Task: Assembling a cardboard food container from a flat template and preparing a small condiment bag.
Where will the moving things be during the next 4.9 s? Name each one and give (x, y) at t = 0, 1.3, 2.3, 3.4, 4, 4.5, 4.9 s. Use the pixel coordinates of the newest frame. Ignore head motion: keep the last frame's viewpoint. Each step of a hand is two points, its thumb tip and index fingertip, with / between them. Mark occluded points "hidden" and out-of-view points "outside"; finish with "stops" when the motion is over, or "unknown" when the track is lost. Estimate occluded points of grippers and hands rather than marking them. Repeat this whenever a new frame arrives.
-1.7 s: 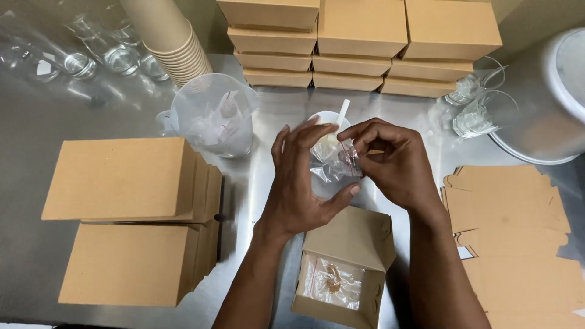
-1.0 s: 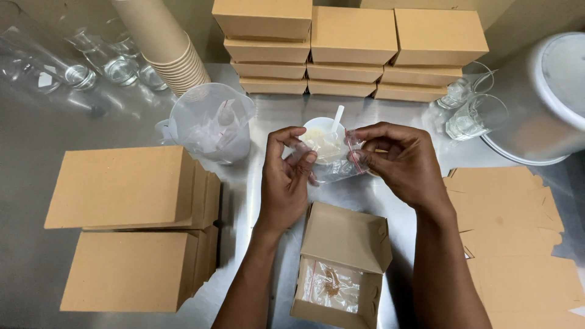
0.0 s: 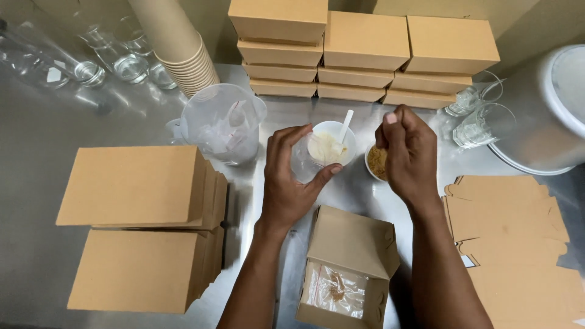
small clear zip bag: (308, 157) (292, 144) (292, 144) (295, 146) (300, 146) stops
white plastic spoon: (346, 126) (338, 146) (348, 123) (350, 127) (350, 121) (355, 117) (357, 120)
left hand: (338, 164)/(309, 125) (322, 148)/(289, 116) (323, 148)/(291, 117) (327, 152)/(294, 119) (332, 156)/(301, 121) stops
right hand: (390, 113)/(381, 137) (339, 150)/(338, 146) (352, 124)/(357, 121) (350, 127)/(352, 120) (354, 115)/(360, 106) (361, 106)/(366, 98) (364, 111)/(370, 105)

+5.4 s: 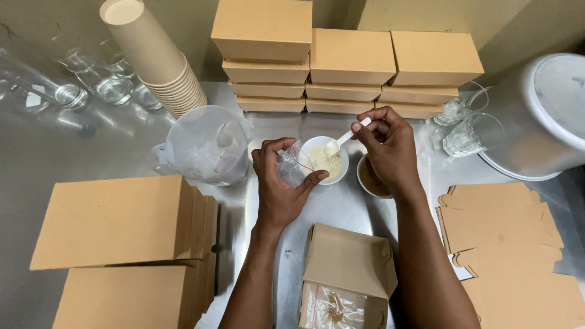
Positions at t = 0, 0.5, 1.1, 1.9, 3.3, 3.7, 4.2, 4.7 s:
white plastic spoon: (347, 135) (350, 137) (351, 136) (331, 148) (322, 152) (346, 142) (345, 145) (345, 147)
right hand: (353, 126)/(360, 119) (356, 127)/(363, 120) (358, 125)/(365, 118) (335, 136)/(344, 129) (325, 151)/(328, 145) (345, 135)/(352, 130) (341, 144)/(344, 138) (349, 139)/(356, 131)

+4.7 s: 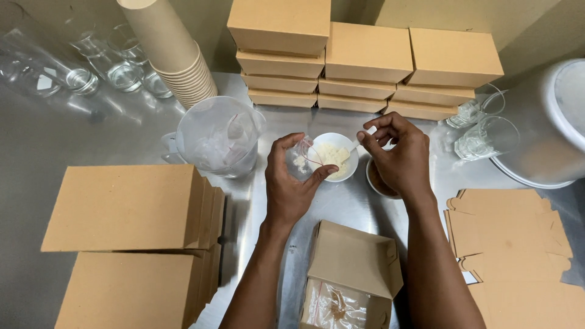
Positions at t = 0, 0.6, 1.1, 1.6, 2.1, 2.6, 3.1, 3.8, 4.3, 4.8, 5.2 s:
white plastic spoon: (356, 144) (361, 136) (343, 147) (335, 146) (340, 144) (353, 139) (354, 140) (361, 134) (341, 143) (339, 143) (357, 134)
left hand: (335, 167)/(300, 137) (340, 171)/(308, 137) (344, 174)/(313, 137) (344, 174)/(314, 135) (340, 172)/(309, 135) (334, 164)/(302, 133) (334, 165)/(302, 134) (337, 168)/(305, 134) (340, 172)/(308, 136) (342, 173)/(310, 135) (332, 163)/(298, 133)
right hand: (360, 136)/(368, 129) (368, 127)/(376, 120) (348, 139)/(359, 127) (340, 147)/(344, 135) (352, 140)/(361, 131) (353, 139)/(355, 132) (358, 134)/(365, 126) (369, 123)/(378, 117) (350, 133)/(360, 126) (349, 134)/(359, 128) (365, 124)/(375, 118)

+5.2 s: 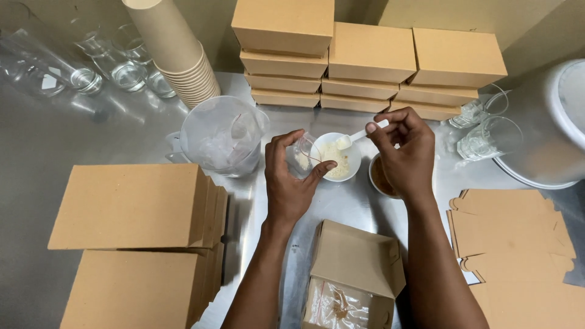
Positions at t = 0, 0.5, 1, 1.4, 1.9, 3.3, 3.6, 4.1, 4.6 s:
small clear zip bag: (303, 155) (304, 155) (306, 156) (304, 155) (309, 158) (302, 159) (309, 155) (320, 176) (327, 170)
left hand: (335, 163)/(301, 133) (335, 163)/(301, 132) (336, 165)/(303, 133) (335, 164)/(301, 132) (339, 167)/(306, 134) (326, 160)/(303, 134) (324, 158)/(307, 134) (290, 152)/(337, 144) (324, 165)/(322, 155)
right hand: (368, 124)/(378, 119) (355, 137)/(361, 130) (365, 130)/(373, 123) (358, 136)/(367, 128) (372, 126)/(384, 121) outside (326, 215)/(318, 180) (340, 164)/(339, 159) (339, 162)/(343, 162)

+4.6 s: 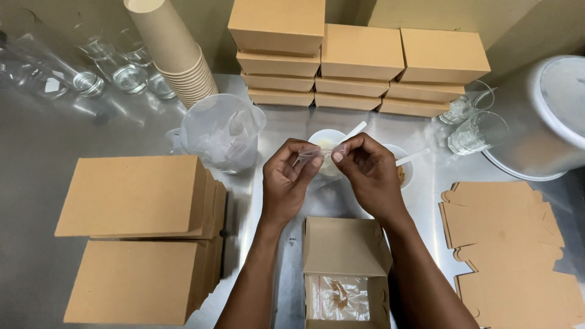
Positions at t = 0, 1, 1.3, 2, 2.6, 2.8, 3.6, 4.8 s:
small clear zip bag: (322, 164) (327, 170) (322, 167) (319, 168) (324, 167) (322, 168) (325, 167) (379, 245)
left hand: (319, 158)/(317, 149) (326, 160)/(326, 158) (320, 156)/(319, 155) (325, 159)/(325, 158) (324, 159)/(322, 157) (320, 158)/(318, 157) (317, 157)/(315, 157) (303, 166)/(301, 186)
right hand: (333, 155)/(338, 155) (330, 162)/(333, 161) (335, 162)/(337, 158) (333, 166)/(336, 160) (342, 161)/(344, 160) (341, 162)/(343, 161) (342, 160)/(344, 159) (399, 231)/(406, 215)

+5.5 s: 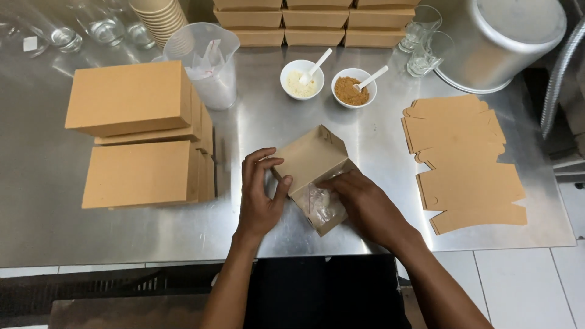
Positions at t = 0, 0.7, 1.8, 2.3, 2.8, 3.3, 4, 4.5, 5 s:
small clear zip bag: (321, 200) (322, 197) (322, 197) (322, 197) (327, 199) (333, 207) (328, 199) hidden hidden
hinged cardboard food box: (316, 178) (312, 175) (328, 170) (328, 168) (329, 171) (330, 185) (311, 179) (334, 187) (345, 189)
left hand: (288, 174)/(282, 162) (280, 170)/(278, 157) (273, 163)/(275, 172) (289, 129)/(274, 131) (299, 163)/(285, 116) (328, 146)/(349, 128) (283, 137)/(288, 121) (324, 174)/(325, 139) (343, 187)/(341, 149)
right hand: (337, 194)/(322, 189) (339, 183)/(331, 186) (383, 156)/(378, 164) (380, 154)/(373, 146) (371, 164)/(370, 147) (374, 168)/(372, 146) (315, 248)/(365, 175) (328, 229)/(363, 164) (324, 224)/(355, 163)

